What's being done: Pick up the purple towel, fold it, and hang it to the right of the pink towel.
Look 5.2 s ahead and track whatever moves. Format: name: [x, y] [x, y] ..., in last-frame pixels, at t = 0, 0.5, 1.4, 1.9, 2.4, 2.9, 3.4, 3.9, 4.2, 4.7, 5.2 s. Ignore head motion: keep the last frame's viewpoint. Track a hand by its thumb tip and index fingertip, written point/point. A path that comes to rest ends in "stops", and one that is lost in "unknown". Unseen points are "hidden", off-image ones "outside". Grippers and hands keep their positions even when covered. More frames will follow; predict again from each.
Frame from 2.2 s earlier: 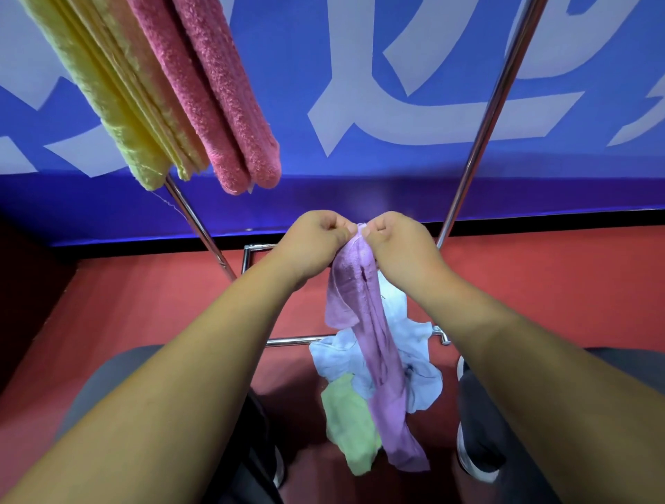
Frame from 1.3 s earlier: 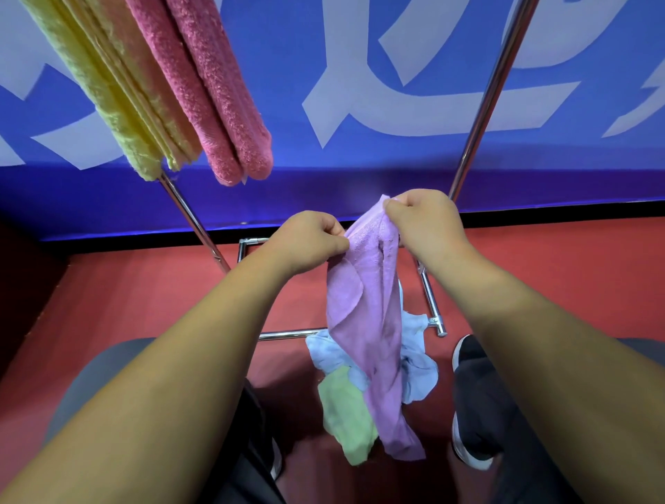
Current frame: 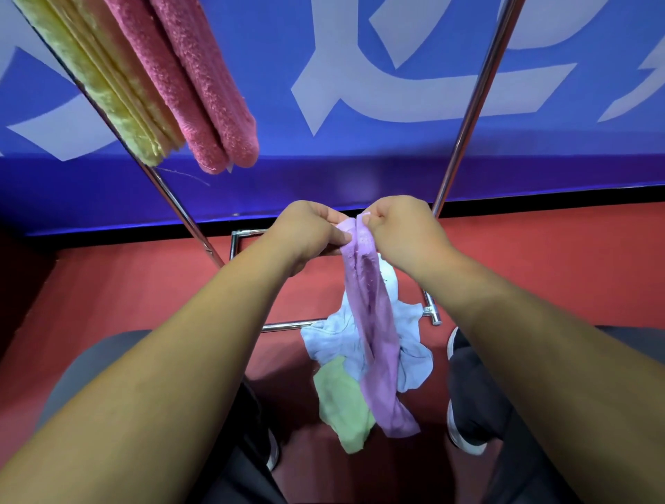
purple towel: [374, 317] [373, 320] [371, 314] [363, 305] [377, 257] [350, 157] [340, 143] [347, 192] [329, 235] [333, 229] [335, 240]
left hand: [342, 244]/[350, 232] [333, 248]/[353, 226] [341, 223]/[346, 212] [349, 219]/[358, 212] [301, 168]/[295, 171] outside [232, 56]/[235, 45] [257, 67]/[264, 65] [264, 99]/[270, 102] [303, 131]/[312, 129] [333, 139]/[349, 125]
right hand: [371, 213]/[367, 229] [374, 242]/[362, 251] [357, 236]/[355, 227] [354, 210]/[349, 215] [432, 118]/[420, 119] outside [431, 46]/[412, 43] [425, 45]/[411, 50] [404, 80]/[391, 87] [360, 127]/[345, 117] [349, 130]/[331, 130]

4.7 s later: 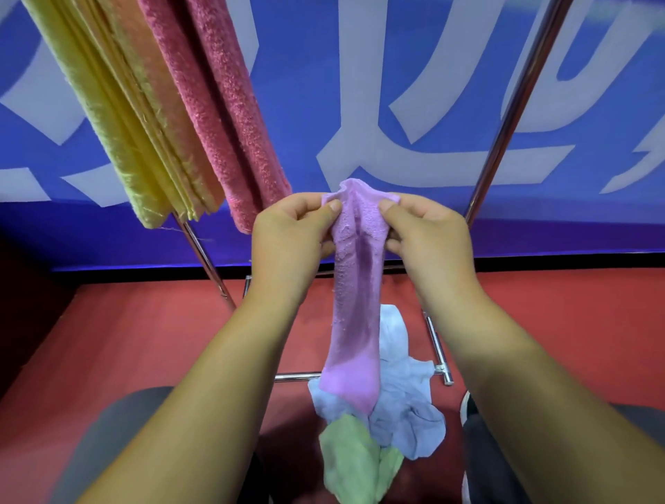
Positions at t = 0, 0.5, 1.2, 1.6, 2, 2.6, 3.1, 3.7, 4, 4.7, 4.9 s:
purple towel: [356, 296] [358, 307] [359, 291] [382, 261] [392, 266] [344, 276] [371, 280] [427, 283] [398, 270] [360, 275] [371, 270]
left hand: [333, 208]/[341, 206] [361, 217]/[375, 206] [367, 211]/[340, 187] [374, 203]/[377, 203] [380, 196]/[391, 186] [304, 198]/[313, 199] [343, 202]/[369, 218] [410, 242]/[419, 240] [386, 218]/[395, 222] [343, 217]/[350, 215] [368, 243]/[372, 214]
right hand: [384, 208]/[372, 199] [375, 210]/[358, 208] [381, 205]/[366, 194] [429, 165]/[412, 153] [431, 167]/[413, 166] [354, 235]/[344, 240] [382, 219]/[379, 216] [446, 204]/[439, 212] [429, 205]/[413, 216] [374, 234]/[370, 240] [385, 223]/[375, 222]

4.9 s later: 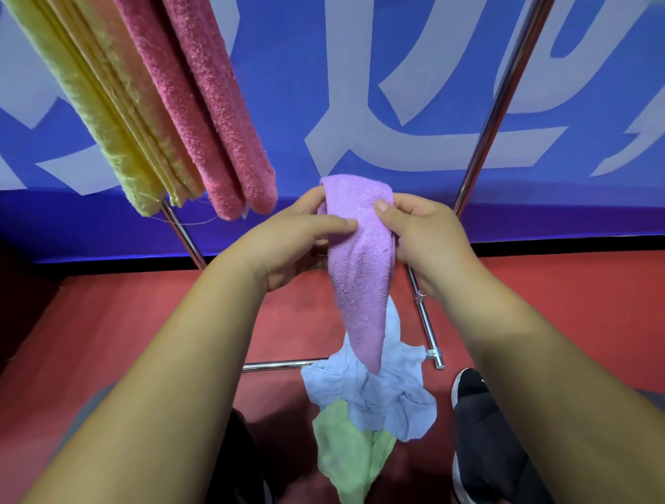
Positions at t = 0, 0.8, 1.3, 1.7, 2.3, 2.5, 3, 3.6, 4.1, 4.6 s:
purple towel: [361, 255] [360, 267] [363, 250] [371, 225] [382, 209] [382, 211] [389, 203] [398, 193] [404, 188] [404, 195]
left hand: [357, 226]/[361, 197] [369, 231]/[367, 217] [345, 219]/[312, 218] [383, 263]/[368, 253] [354, 242]/[352, 251] [357, 250]/[353, 260] [348, 239]/[354, 231] [367, 238]/[379, 222] [374, 239]/[382, 238] [366, 234]/[372, 240]
right hand: [375, 206]/[364, 205] [381, 217]/[372, 217] [385, 220]/[375, 210] [391, 211]/[377, 195] [417, 213]/[395, 179] [410, 214]/[404, 174] [414, 202]/[431, 160] [418, 193]/[440, 142] [421, 198]/[442, 145] [427, 199]/[445, 155]

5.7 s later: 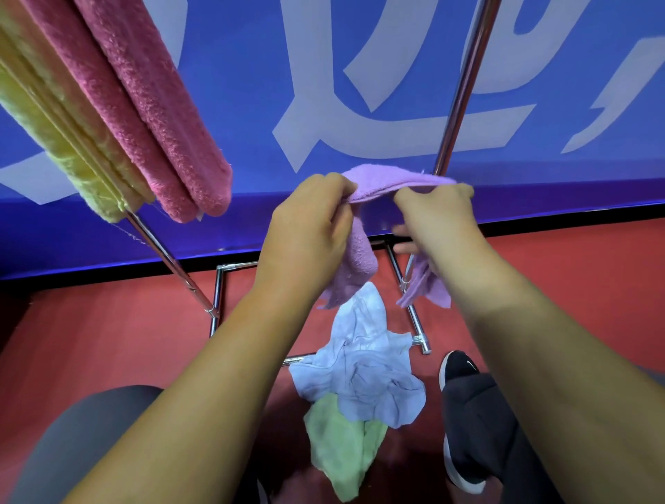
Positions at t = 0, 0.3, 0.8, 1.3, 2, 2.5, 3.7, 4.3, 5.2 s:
purple towel: [379, 182] [366, 185] [343, 208] [342, 156] outside outside [248, 59] [244, 46] [244, 55]
left hand: [333, 208]/[346, 192] [314, 193]/[324, 179] [307, 209]/[312, 202] [278, 147]/[278, 155] outside outside outside [193, 78]/[206, 85] [206, 89]/[194, 110]
right hand: [398, 190]/[433, 192] [402, 195]/[403, 193] [363, 211]/[359, 207] [383, 127]/[379, 127] outside outside outside [251, 83]/[257, 96] [242, 121]/[251, 119]

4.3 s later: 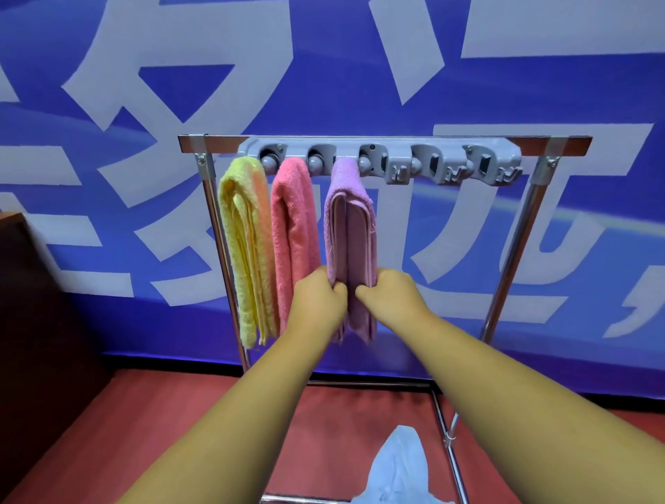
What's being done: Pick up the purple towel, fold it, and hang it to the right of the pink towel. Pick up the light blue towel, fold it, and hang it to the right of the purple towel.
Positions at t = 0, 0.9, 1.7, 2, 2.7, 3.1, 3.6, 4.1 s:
purple towel: [350, 244] [349, 251] [343, 268] [350, 300] stops
light blue towel: [397, 473] [397, 473] [397, 473] [397, 473] [397, 473] [397, 473] [392, 452] [387, 457]
left hand: [334, 285]/[338, 287] [340, 293]/[330, 302] [335, 179]/[329, 204] [327, 252]/[326, 281] [354, 423]/[359, 437] [352, 494]/outside outside outside
right hand: [364, 289]/[366, 297] [354, 308]/[357, 305] [354, 213]/[362, 231] [378, 292]/[366, 279] [390, 424]/[387, 435] [406, 501]/outside outside outside

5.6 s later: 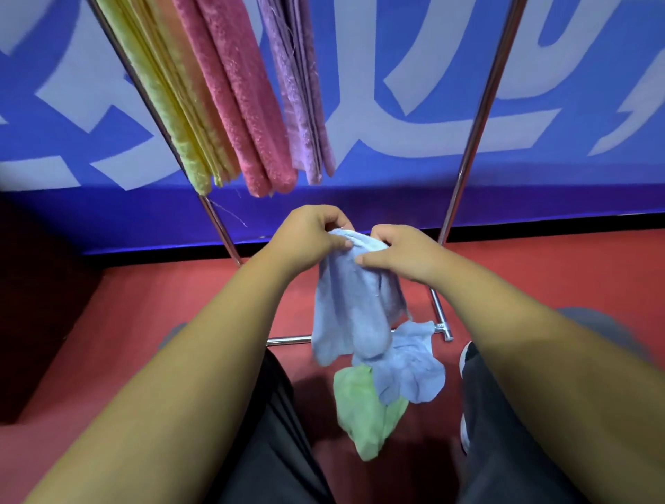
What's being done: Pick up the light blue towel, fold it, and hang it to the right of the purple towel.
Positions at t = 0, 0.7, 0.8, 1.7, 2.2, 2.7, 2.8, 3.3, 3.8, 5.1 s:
light blue towel: [353, 296] [358, 271] [360, 263] [352, 288] [360, 261] [356, 262] [360, 258] [356, 256] [363, 271] [364, 267]
left hand: [346, 247]/[347, 240] [339, 251]/[325, 254] [339, 254]/[324, 254] [351, 243]/[341, 243] [357, 221]/[353, 226] [312, 242]/[310, 241] [313, 237]/[310, 236] [343, 230]/[345, 223] [350, 240]/[348, 229] [356, 247]/[354, 237]
right hand: [360, 261]/[383, 257] [381, 213]/[394, 213] [385, 209]/[395, 208] [379, 213]/[380, 225] [381, 240]/[375, 240] [386, 207]/[383, 213] [397, 203]/[392, 209] [371, 230]/[372, 237] [361, 225]/[366, 234] [373, 225]/[387, 237]

